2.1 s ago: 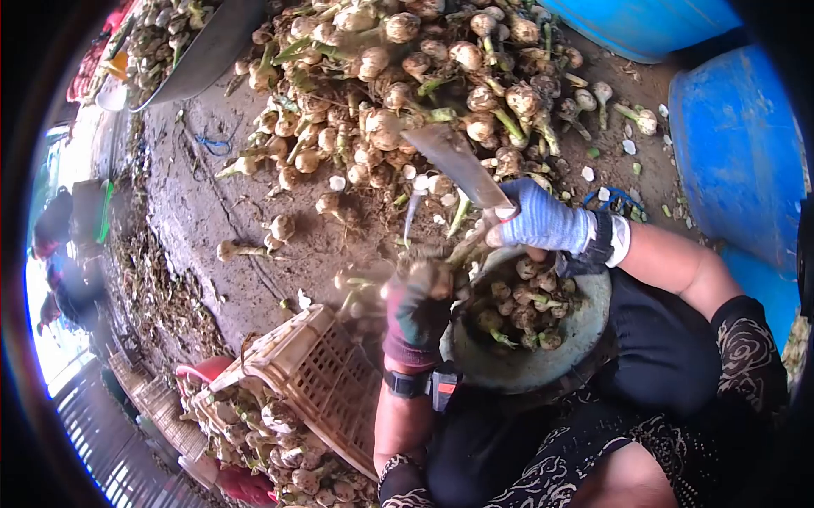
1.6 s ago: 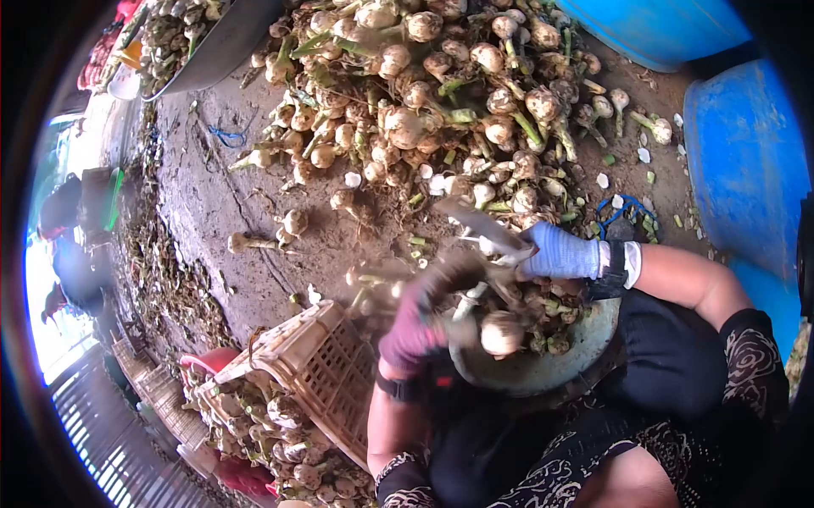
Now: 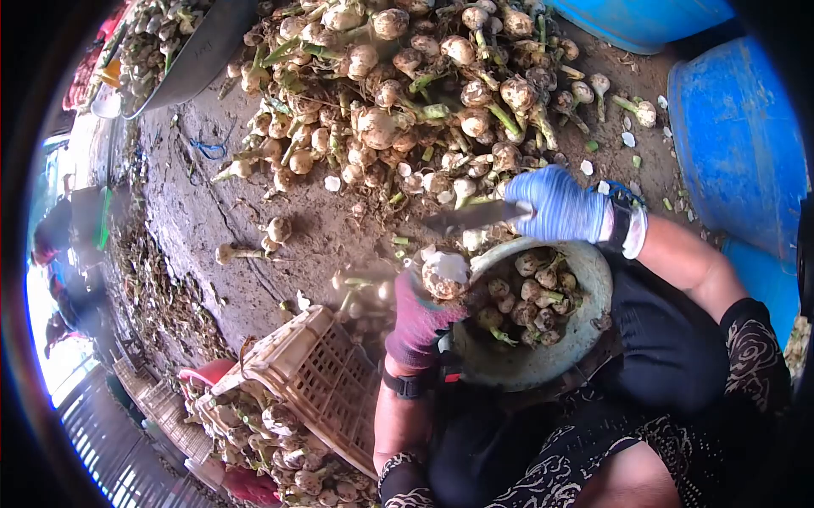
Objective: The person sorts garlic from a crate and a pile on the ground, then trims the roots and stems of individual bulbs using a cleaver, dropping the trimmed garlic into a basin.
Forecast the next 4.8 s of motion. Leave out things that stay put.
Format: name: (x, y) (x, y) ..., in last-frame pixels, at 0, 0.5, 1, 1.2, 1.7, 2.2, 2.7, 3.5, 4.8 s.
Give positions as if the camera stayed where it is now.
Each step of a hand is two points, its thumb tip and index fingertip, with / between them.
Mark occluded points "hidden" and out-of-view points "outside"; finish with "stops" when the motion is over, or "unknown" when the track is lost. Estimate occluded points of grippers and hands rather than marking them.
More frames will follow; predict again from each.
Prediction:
steel cleaver: (478, 216) (466, 177) (460, 238) (459, 214) (461, 207) (462, 256) (454, 315) (474, 187) (480, 230)
garlic bulb with brown stem: (445, 274) (410, 252) (411, 279) (492, 323) hidden hidden hidden hidden hidden
round muddy garlic bulb: (279, 230) (279, 230) (279, 230) (279, 230) (310, 248) (357, 274) (442, 276) (429, 274) hidden
small garlic bulb: (270, 244) (270, 244) (270, 244) (270, 244) (270, 244) (270, 244) (270, 244) (270, 244) (242, 268)
left hand: (485, 299)/(462, 265) (389, 259)/(417, 243) (442, 288)/(438, 274) (389, 265)/(364, 231) (299, 248)/(285, 239) (379, 282)/(354, 255) (438, 285)/(451, 257) (411, 276)/(428, 243) (259, 240)/(253, 242)
right hand: (521, 217)/(520, 206) (484, 255)/(490, 240) (486, 268)/(492, 259) (494, 266)/(496, 253) (497, 261)/(501, 249) (499, 259)/(496, 241) (505, 285)/(492, 264) (499, 256)/(496, 241) (506, 269)/(514, 260)

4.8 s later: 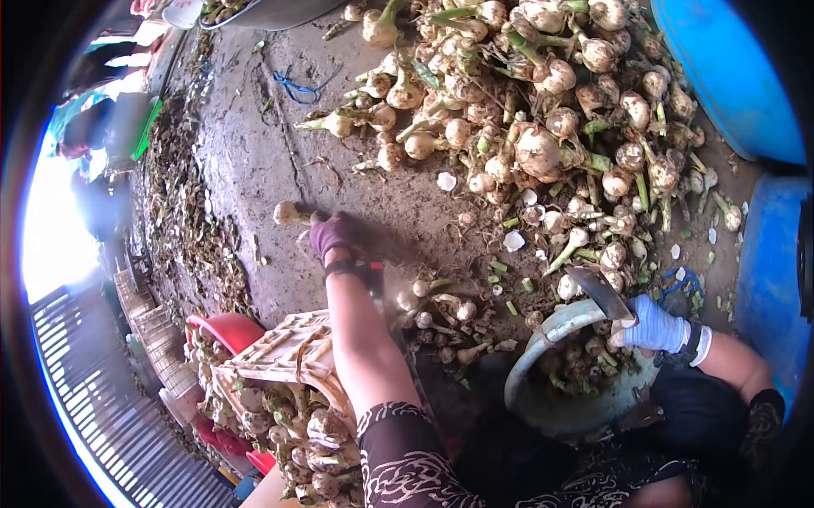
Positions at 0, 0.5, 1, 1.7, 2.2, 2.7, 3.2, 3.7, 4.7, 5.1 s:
steel cleaver: (602, 296) (669, 214) (665, 304) (595, 387) (663, 285) (645, 284) (610, 299) (621, 284) (618, 302) (647, 281)
large long-stemmed garlic bulb: (286, 213) (541, 222) (620, 349) (604, 348) (600, 345) (572, 364) (587, 411) (575, 406) hidden hidden
pale garlic bulb: hidden hidden hidden hidden hidden hidden hidden hidden (592, 389) (630, 348)
left hand: (336, 212)/(326, 211) (529, 288)/(509, 249) (634, 366)/(624, 319) (607, 349)/(629, 337) (583, 363)/(637, 340) (593, 373)/(608, 359) (577, 434)/(579, 356) (425, 306)/(404, 301) (613, 400)/(614, 387) (632, 381)/(621, 326)
right hand: (613, 342)/(620, 334) (650, 284)/(645, 279) (644, 356)/(648, 337) (637, 371)/(642, 350) (649, 350)/(650, 331) (648, 335)/(651, 314) (622, 348)/(622, 336) (626, 340)/(627, 324) (642, 323)/(648, 311) (632, 353)/(636, 336)

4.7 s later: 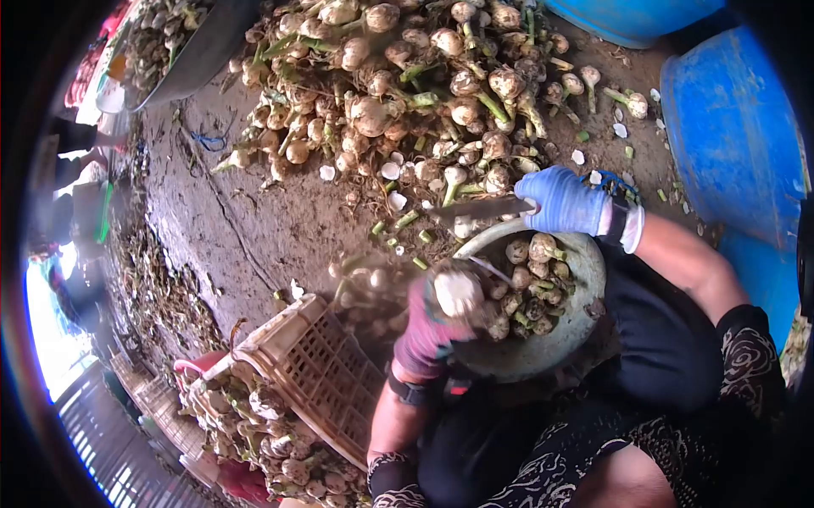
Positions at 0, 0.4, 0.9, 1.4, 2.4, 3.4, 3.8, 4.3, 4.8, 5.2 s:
steel cleaver: (481, 208) (470, 167) (457, 268) (482, 190) (441, 268) (476, 137) (479, 209) (487, 160) (490, 155) (497, 152)
pale garlic bulb: (455, 292) (493, 242) (464, 285) hidden hidden hidden hidden hidden hidden hidden
garlic bulb with green stem: hidden hidden hidden hidden (429, 242) (442, 250) (483, 302) hidden hidden hidden
left hand: (492, 300)/(484, 285) (510, 274)/(476, 224) (474, 259)/(464, 248) (358, 189)/(340, 152) (416, 243)/(438, 234) (456, 243)/(445, 229) (445, 257)/(450, 225) (377, 173)/(362, 172) (337, 226)/(344, 196) (336, 225)/(322, 223)
right hand: (520, 221)/(523, 207) (490, 243)/(498, 229) (497, 264)/(499, 246) (513, 228)/(512, 210) (494, 254)/(490, 230) (495, 203)/(499, 198) (508, 254)/(512, 247) (510, 217)/(516, 214) (513, 212)/(517, 208) (521, 209)/(523, 204)

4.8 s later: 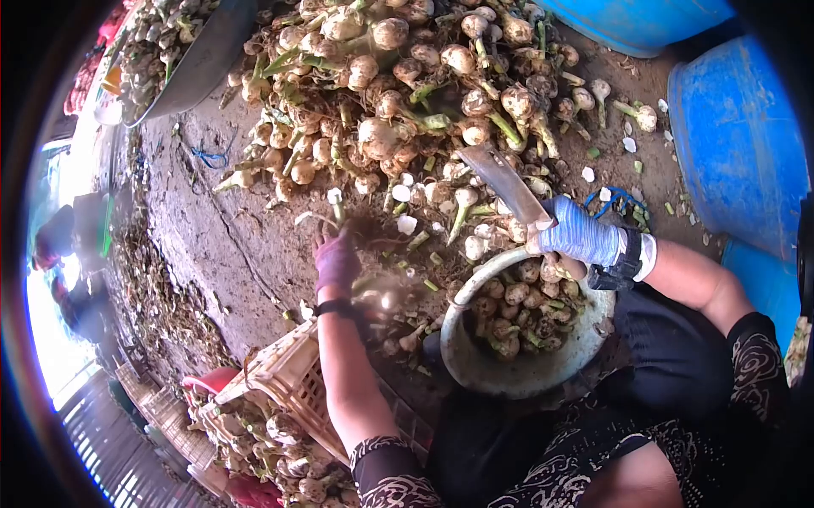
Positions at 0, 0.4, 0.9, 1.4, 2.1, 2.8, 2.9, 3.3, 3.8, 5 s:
steel cleaver: (506, 185) (514, 183) (470, 305) (512, 190) (538, 174) (559, 221) (583, 232) (578, 199) (554, 215) (541, 183)
dirt-streaked garlic bulb: hidden hidden (462, 270) (469, 281) (474, 287) hidden hidden hidden hidden hidden
muddy garlic bulb: hidden hidden hidden hidden hidden hidden hidden hidden (438, 241) (505, 270)
left hand: (347, 250)/(353, 219) (346, 251)/(332, 249) (475, 287)/(474, 267) (479, 285)/(493, 269) (489, 278)/(485, 271) (448, 209)/(425, 196) (424, 218)/(408, 216) (427, 262)/(433, 232) (438, 248)/(432, 227) (484, 263)/(519, 272)
right hand: (529, 245)/(534, 240) (538, 242)/(539, 235) (527, 288)/(519, 267) (538, 241)/(545, 230) (542, 253)/(542, 246) (587, 257)/(597, 249) (603, 264)/(615, 259) (600, 239)/(611, 231) (578, 247)/(572, 226) (562, 239)/(564, 231)

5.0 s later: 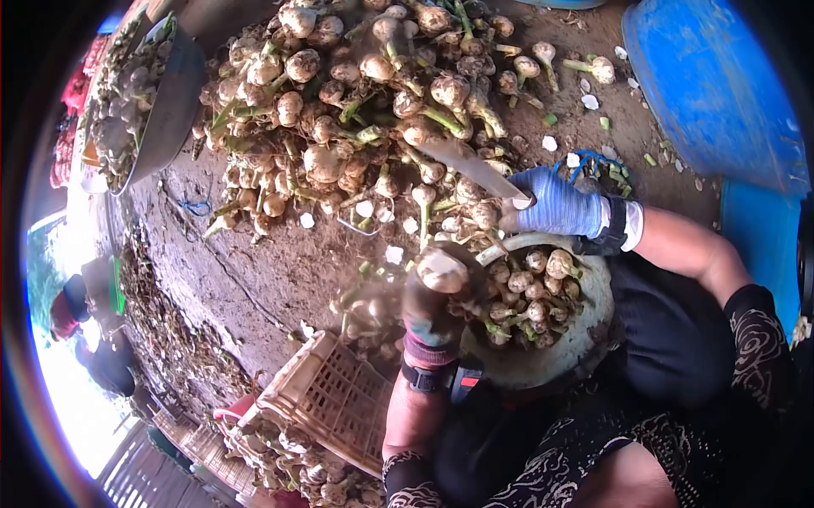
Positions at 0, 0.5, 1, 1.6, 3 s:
steel cleaver: (474, 170) (484, 213) (478, 263) (491, 177) (469, 184)
muddy garlic bulb: (441, 269) (466, 280) hidden hidden hidden
brownish garlic bulb: hidden hidden hidden (426, 194) (422, 252)
left hand: (416, 267)/(459, 268) (463, 272)/(477, 247) (435, 265)/(436, 252) (438, 200)/(419, 185) (413, 245)/(419, 221)
right hand: (508, 223)/(512, 213) (507, 240)/(504, 228) (520, 286)/(519, 274) (516, 214)/(521, 205) (500, 260)/(506, 240)

